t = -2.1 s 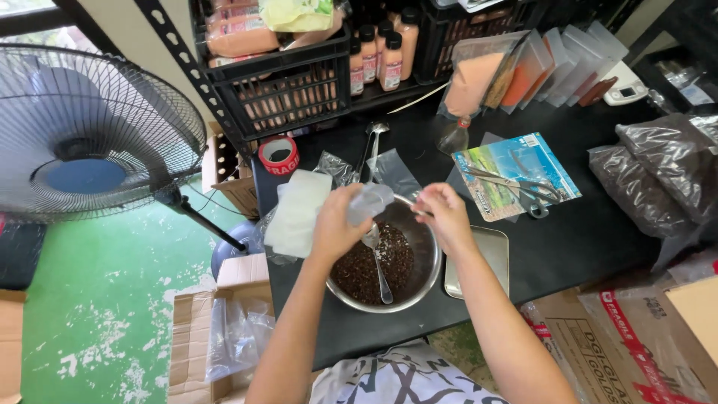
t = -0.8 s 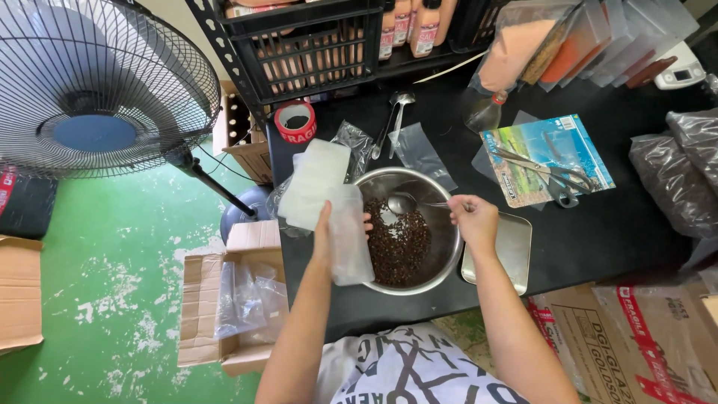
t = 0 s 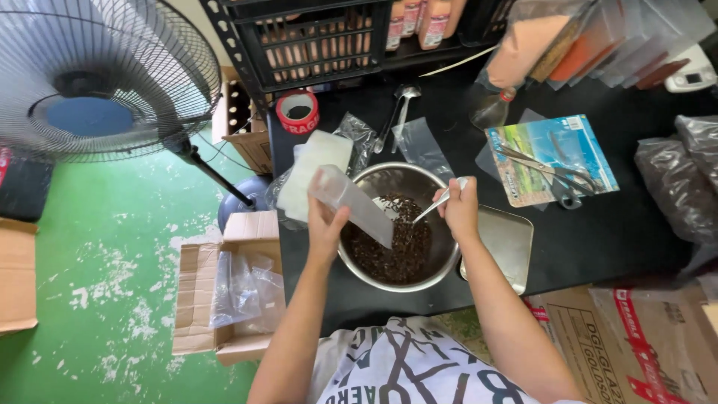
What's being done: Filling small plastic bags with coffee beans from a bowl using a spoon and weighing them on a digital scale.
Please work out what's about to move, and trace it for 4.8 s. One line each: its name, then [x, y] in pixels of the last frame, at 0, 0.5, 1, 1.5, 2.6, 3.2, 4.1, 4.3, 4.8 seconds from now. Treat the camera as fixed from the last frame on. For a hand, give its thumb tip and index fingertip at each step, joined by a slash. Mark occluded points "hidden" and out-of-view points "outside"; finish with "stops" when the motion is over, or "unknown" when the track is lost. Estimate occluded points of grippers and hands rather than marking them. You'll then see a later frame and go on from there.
metal spoon: [431, 208] [470, 179] [466, 181] [417, 226] [426, 201] [410, 212] [457, 177] [428, 194] [423, 229]
small translucent zip pouch: [352, 206] [381, 208] [395, 214] [369, 217] [394, 214] [351, 201] [386, 216] [388, 215] [365, 211]
left hand: [349, 205]/[317, 170] [397, 229]/[365, 180] [400, 236]/[378, 187] [387, 230]/[350, 190] [409, 235]/[378, 184] [360, 198]/[332, 166] [402, 235]/[374, 189] [401, 235]/[375, 188] [355, 201]/[351, 176]
right hand: [456, 180]/[452, 183] [507, 145]/[508, 143] [472, 175]/[471, 175] [425, 193]/[427, 193] [430, 183]/[426, 187] [430, 201]/[424, 204] [489, 137]/[484, 141] [435, 176]/[435, 179] [433, 196]/[433, 200]

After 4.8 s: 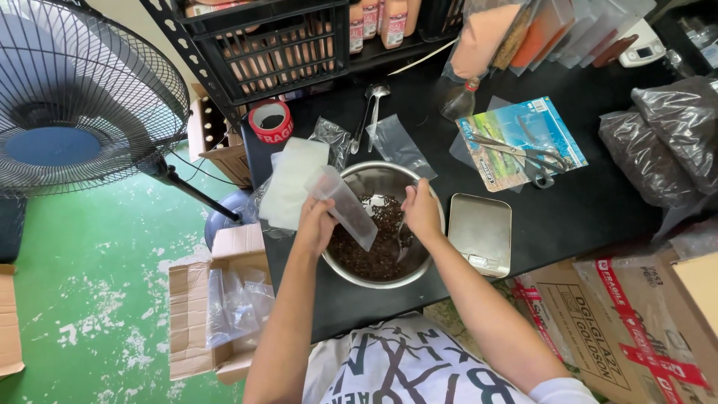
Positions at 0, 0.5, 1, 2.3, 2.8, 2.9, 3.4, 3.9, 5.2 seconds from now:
metal spoon: [403, 220] [421, 191] [425, 194] [418, 229] [428, 220] [433, 218] [581, 221] [586, 220] [457, 219]
small translucent zip pouch: [343, 208] [339, 201] [385, 203] [516, 212] stops
left hand: [333, 199]/[328, 176] [349, 204]/[328, 171] [392, 219]/[370, 183] [363, 240]/[355, 226] [367, 220]/[376, 208] [355, 215]/[367, 202] [372, 225]/[381, 216] [398, 241]/[406, 233] [418, 238]/[408, 208]
right hand: [410, 187]/[412, 190] [451, 155]/[448, 157] [436, 202]/[439, 197] [423, 215]/[421, 214] [465, 212]/[464, 208] [473, 210]/[474, 206] [647, 240]/[663, 234] [607, 247]/[614, 243] [500, 216]/[502, 209]

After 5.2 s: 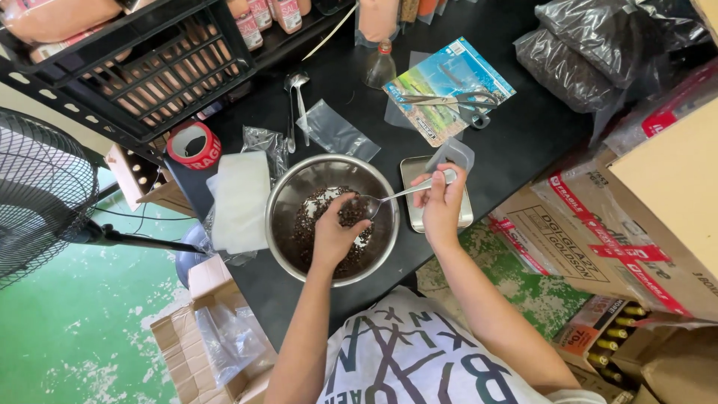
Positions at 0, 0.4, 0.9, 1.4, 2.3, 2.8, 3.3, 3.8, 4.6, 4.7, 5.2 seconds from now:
metal spoon: [398, 194] [404, 197] [411, 198] [537, 168] [370, 224] [370, 228] [378, 208] stops
small translucent zip pouch: [450, 163] [450, 163] [450, 163] [450, 163] [450, 163] [450, 163] [438, 165] [487, 181] [507, 177] [508, 176] [509, 162]
left hand: [372, 222]/[354, 195] [351, 224]/[338, 195] [338, 220]/[321, 185] [324, 216]/[313, 192] [338, 239]/[331, 230] [336, 235]/[328, 223] [364, 210]/[362, 201] [472, 151]/[478, 151] [482, 146]/[485, 146] [483, 144]/[486, 145] [484, 132]/[487, 132]
right hand: [442, 174]/[442, 167] [449, 181]/[451, 174] [457, 187]/[460, 179] [594, 174]/[594, 172] [394, 206]/[391, 203] [385, 214]/[387, 212] [441, 150]/[445, 152] [485, 135]/[479, 142] [509, 159]/[511, 171] [509, 161]/[506, 169] [524, 165]/[523, 179]

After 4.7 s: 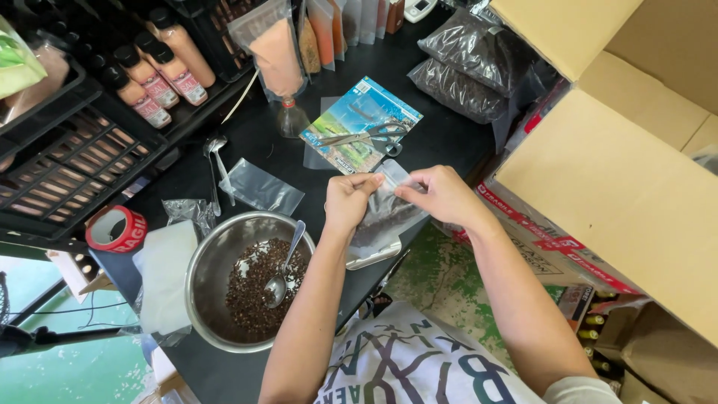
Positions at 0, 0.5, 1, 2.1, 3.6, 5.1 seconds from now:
small translucent zip pouch: [386, 210] [386, 197] [388, 207] [411, 209] [406, 159] [406, 159]
left hand: [378, 178]/[382, 178] [377, 167]/[379, 166] [405, 219]/[399, 201] [423, 232]/[420, 216] [185, 267]/[191, 265] [216, 272]/[217, 273]
right hand: [397, 192]/[399, 198] [414, 192]/[418, 204] [411, 171]/[409, 170] [401, 176]/[411, 178] [266, 270]/[265, 267] [215, 267]/[210, 272]

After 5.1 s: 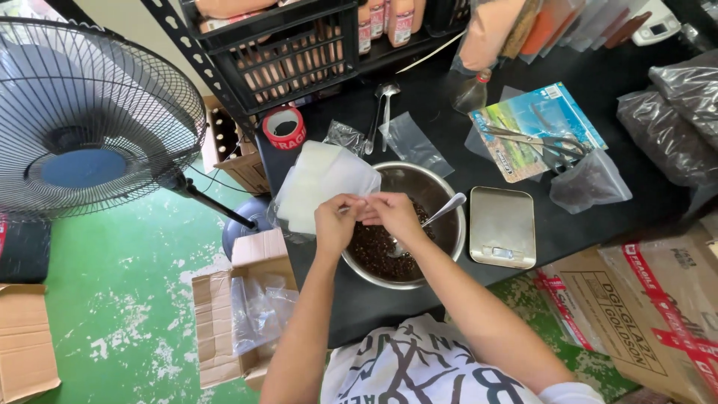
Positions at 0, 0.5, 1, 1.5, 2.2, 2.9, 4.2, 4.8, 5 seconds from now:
metal spoon: [427, 221] [427, 221] [427, 221] [427, 221] [427, 221] [422, 225] [456, 186] [431, 219] [423, 220]
small translucent zip pouch: [350, 183] [366, 180] [393, 200] [404, 195] [404, 196] [388, 197] [390, 236] [383, 239] [385, 248]
stainless steel bowl: [401, 226] [401, 226] [401, 226] [401, 226] [401, 226] [401, 226] [412, 205] [402, 202] [406, 207]
left hand: [362, 203]/[363, 204] [372, 195]/[372, 189] [368, 202]/[361, 201] [355, 195]/[367, 197] [365, 191]/[365, 192] [398, 209]/[393, 173] [391, 211]/[381, 198] [370, 206]/[369, 194] [376, 214]/[373, 202]
right hand: [368, 198]/[359, 200] [388, 196]/[409, 186] [417, 205]/[412, 197] [430, 202]/[422, 182] [430, 205]/[421, 186] [433, 203]/[443, 199] [496, 187]/[491, 190] [457, 208]/[450, 212] [446, 206]/[441, 210]

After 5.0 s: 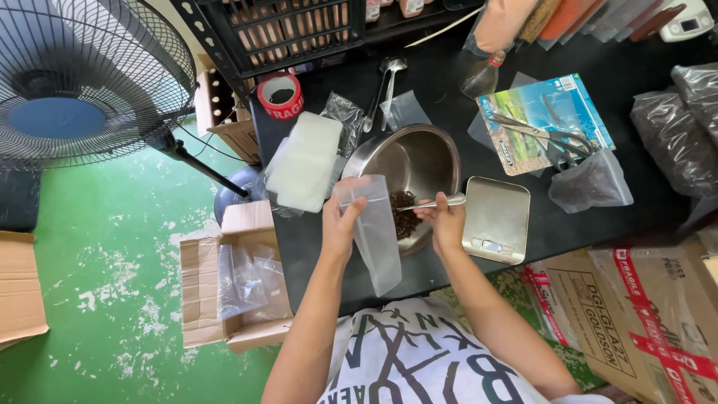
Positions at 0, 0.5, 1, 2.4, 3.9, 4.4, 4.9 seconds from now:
metal spoon: [417, 205] [439, 184] [442, 167] [436, 210] [447, 203] [444, 207] [454, 183]
small translucent zip pouch: [374, 232] [339, 225] [377, 197] [374, 200] [408, 216] [371, 210] [387, 212]
stainless steel bowl: [401, 191] [379, 201] [379, 201] [407, 214] [418, 211] [403, 206] [393, 215]
left hand: [367, 196]/[366, 183] [320, 194]/[299, 188] [397, 220]/[365, 170] [401, 210]/[356, 173] [424, 223]/[395, 187] [392, 214]/[344, 180] [402, 230]/[367, 185]
right hand: [442, 193]/[437, 197] [473, 167]/[471, 170] [479, 143]/[480, 146] [458, 192]/[453, 197] [454, 187]/[449, 195] [473, 193]/[469, 196] [490, 157]/[488, 158]

